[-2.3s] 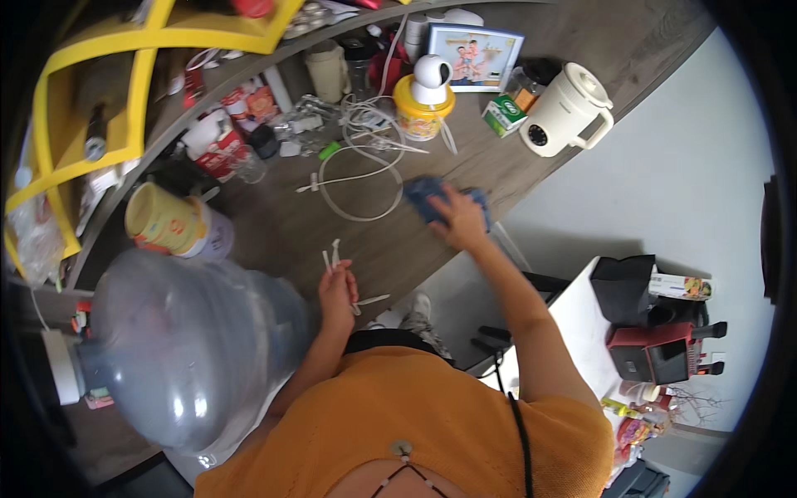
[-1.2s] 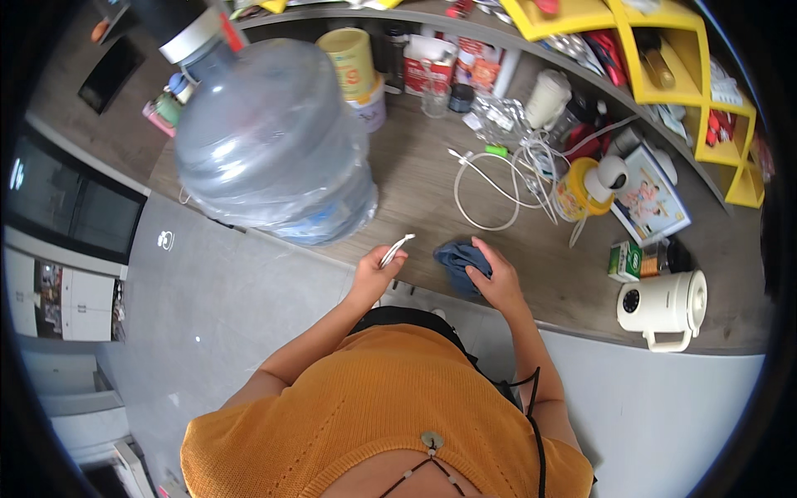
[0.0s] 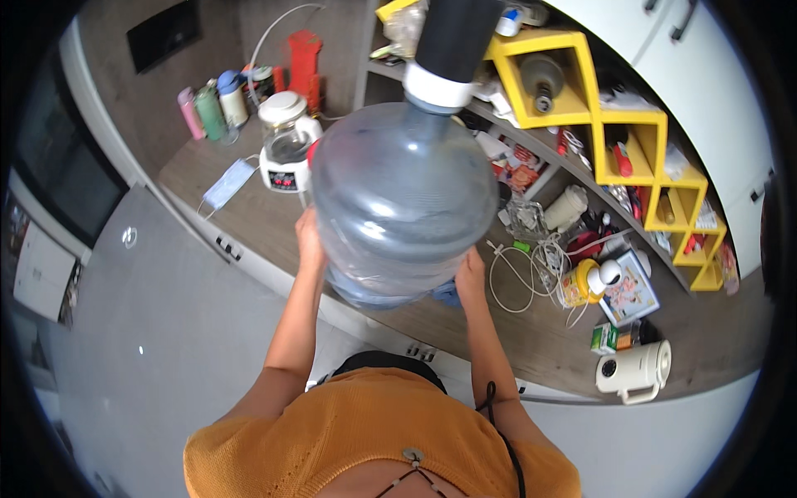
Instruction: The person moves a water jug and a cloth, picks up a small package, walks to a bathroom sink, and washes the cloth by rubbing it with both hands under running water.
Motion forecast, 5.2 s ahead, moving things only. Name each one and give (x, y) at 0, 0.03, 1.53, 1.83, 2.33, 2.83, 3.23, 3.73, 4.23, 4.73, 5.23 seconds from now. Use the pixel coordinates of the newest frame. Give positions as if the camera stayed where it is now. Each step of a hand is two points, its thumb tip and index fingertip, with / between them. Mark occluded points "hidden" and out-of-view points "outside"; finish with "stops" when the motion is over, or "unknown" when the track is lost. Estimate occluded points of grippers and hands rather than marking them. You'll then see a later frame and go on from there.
blue cloth: (446, 293) (446, 293) (446, 293) (446, 293) (446, 293) (480, 383) (402, 428) (373, 490) outside outside outside
large water jug with pump: (401, 199) (405, 200) (481, 217) (480, 216) stops
thin white plastic strips: (304, 203) (305, 204) (386, 203) (376, 225) (442, 320) (454, 344) (420, 359) (433, 438) (446, 482) outside hidden
left hand: (314, 205)/(327, 203) (318, 205)/(331, 202) (392, 205)/(403, 200) (385, 231)/(386, 222) (445, 320)/(446, 316) (455, 346)/(459, 344) (419, 366)/(423, 368) (422, 442)/(423, 443) (441, 489)/(431, 487) outside outside/(428, 496)
right hand: (459, 250)/(460, 232) (462, 252)/(462, 234) (517, 273)/(521, 262) (513, 299)/(536, 281) (510, 354)/(530, 339) (479, 388)/(498, 387) (413, 434)/(432, 445) (368, 496)/outside outside outside outside

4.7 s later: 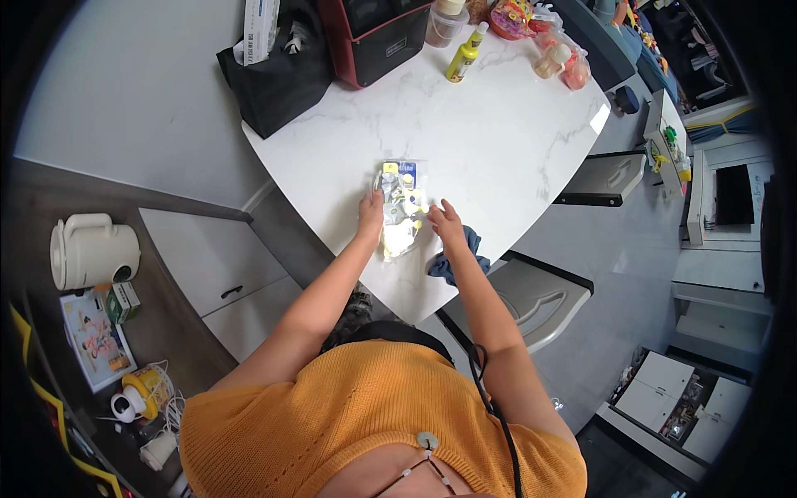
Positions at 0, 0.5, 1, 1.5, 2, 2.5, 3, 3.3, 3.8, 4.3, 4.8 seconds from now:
blue cloth: (458, 258) (458, 258) (458, 258) (431, 263) (471, 310) (493, 323) (523, 294) (603, 320) (631, 334) (661, 306) (676, 285)
yellow and blue plastic package with crumpled wrapper: (401, 207) (399, 206) (395, 224) (380, 225) (405, 279) (396, 306) (438, 286) (541, 287) (629, 284) (655, 242) (676, 220)
left hand: (379, 190)/(378, 193) (391, 200)/(382, 197) (389, 213)/(387, 205) (370, 213)/(370, 201) (388, 263)/(384, 249) (380, 291)/(373, 274) (422, 278)/(416, 258) (537, 274)/(530, 255) (628, 275)/(627, 268) (655, 233)/(653, 230) (677, 212)/(675, 212)
right hand: (433, 208)/(442, 201) (410, 217)/(414, 207) (422, 239)/(427, 222) (432, 278)/(430, 259) (472, 316)/(469, 289) (495, 328)/(497, 301) (529, 305)/(536, 283) (603, 322)/(614, 305) (631, 335)/(637, 326) (662, 313)/(663, 307) (678, 289)/(678, 287)

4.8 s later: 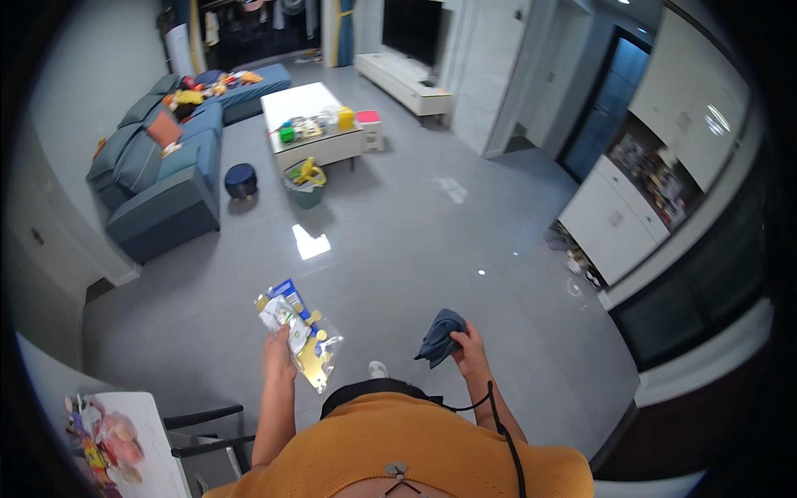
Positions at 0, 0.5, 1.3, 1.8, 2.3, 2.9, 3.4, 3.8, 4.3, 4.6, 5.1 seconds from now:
blue cloth: (441, 337) (349, 206) (319, 146) (312, 132) (314, 142) (317, 133) (323, 132) (356, 121) (413, 133) (453, 124) (520, 129)
yellow and blue plastic package with crumpled wrapper: (299, 332) (269, 253) (280, 172) (295, 174) (304, 181) (301, 174) (301, 174) (301, 174) (301, 174) (301, 174) hidden
left hand: (286, 324)/(291, 317) (256, 241)/(258, 239) (273, 164)/(275, 165) (288, 168)/(288, 169) (296, 177)/(296, 179) (294, 170)/(295, 172) (285, 180)/(286, 182) (315, 154)/(316, 156) (363, 131)/(364, 132) (408, 119)/(409, 121) (482, 116)/(483, 118)
right hand: (452, 333)/(453, 318) (365, 196)/(363, 190) (328, 139)/(329, 140) (318, 127)/(319, 130) (319, 139)/(321, 140) (323, 128)/(325, 130) (331, 128)/(331, 130) (367, 115)/(366, 118) (427, 125)/(420, 128) (466, 118)/(463, 123) (530, 127)/(528, 130)

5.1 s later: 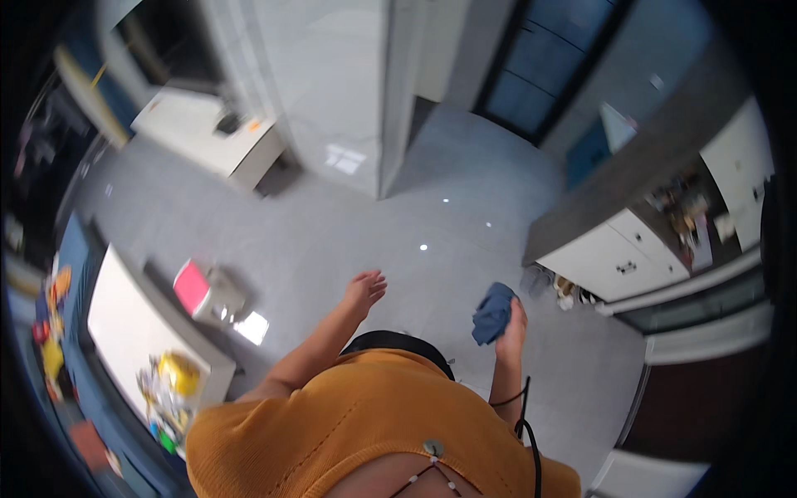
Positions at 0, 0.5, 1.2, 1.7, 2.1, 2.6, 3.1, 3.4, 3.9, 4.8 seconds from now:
blue cloth: (492, 314) (543, 211) (583, 141) (606, 128) (630, 132) (628, 164) (628, 176) (625, 182) (624, 176) (630, 171)
left hand: (374, 275)/(377, 272) (419, 190)/(420, 190) (519, 113)/(519, 115) (545, 95)/(546, 99) (588, 104)/(589, 106) (614, 129)/(615, 132) (620, 171)/(627, 174) (618, 174)/(625, 178) (624, 166)/(624, 168) (634, 166)/(632, 169)
right hand: (516, 300)/(505, 294) (563, 205)/(556, 207) (595, 138)/(592, 141) (617, 128)/(616, 132) (641, 133)/(639, 139) (637, 175)/(639, 179) (628, 180)/(634, 182) (622, 184)/(630, 188) (628, 189)/(631, 197) (635, 181)/(633, 184)

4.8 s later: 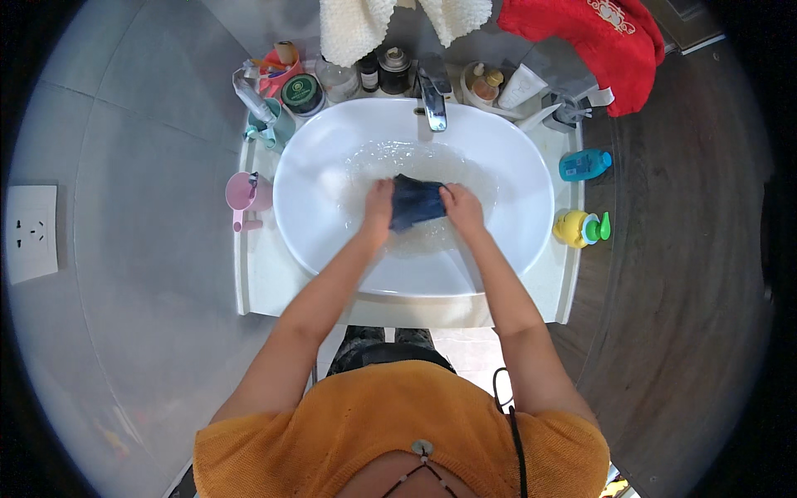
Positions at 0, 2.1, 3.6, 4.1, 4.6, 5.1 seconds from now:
blue cloth: (417, 202) (416, 215) (388, 228) (413, 217) (417, 182) (416, 203)
left hand: (388, 180)/(395, 183) (365, 236)/(367, 230) (378, 194)/(388, 201) (383, 198)/(392, 203) (385, 225)/(392, 206) (351, 217)/(358, 212)
right hand: (446, 188)/(449, 191) (454, 243)/(451, 236) (387, 225)/(391, 229) (442, 203)/(446, 199) (455, 217)/(453, 197) (473, 226)/(468, 213)

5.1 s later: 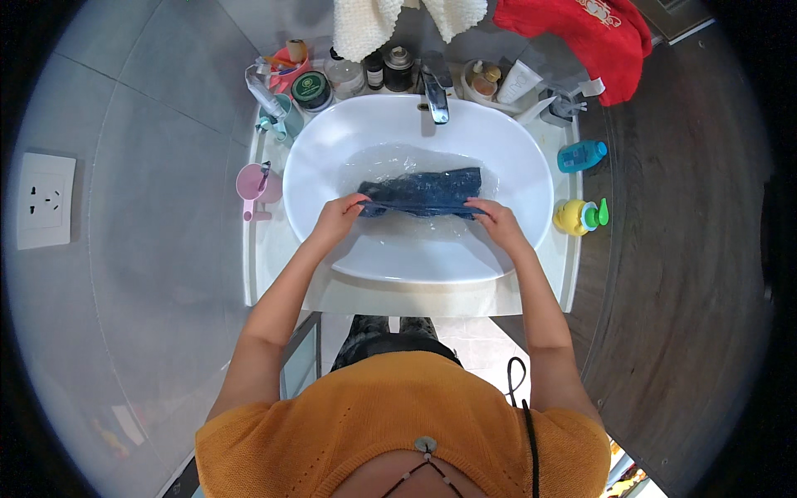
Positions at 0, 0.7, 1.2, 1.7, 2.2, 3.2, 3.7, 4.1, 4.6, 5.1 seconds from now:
blue cloth: (421, 194) (417, 214) (416, 200) (426, 199) (421, 214) (398, 204) (407, 217) (413, 188) (421, 177) (422, 203)
left hand: (358, 208)/(365, 203) (357, 188)/(364, 179) (395, 207)/(382, 193) (362, 188)/(359, 172) (366, 207)/(362, 185) (384, 183)/(401, 185) (403, 195)/(414, 199) (377, 186)/(368, 177) (406, 217)/(410, 200) (382, 207)/(386, 192)
right hand: (476, 216)/(471, 204) (480, 191)/(474, 192) (443, 211)/(456, 187) (494, 197)/(499, 177) (476, 217)/(482, 190) (402, 211)/(403, 189) (413, 183)/(417, 186) (450, 200)/(454, 179) (452, 216)/(453, 195) (471, 200)/(467, 199)

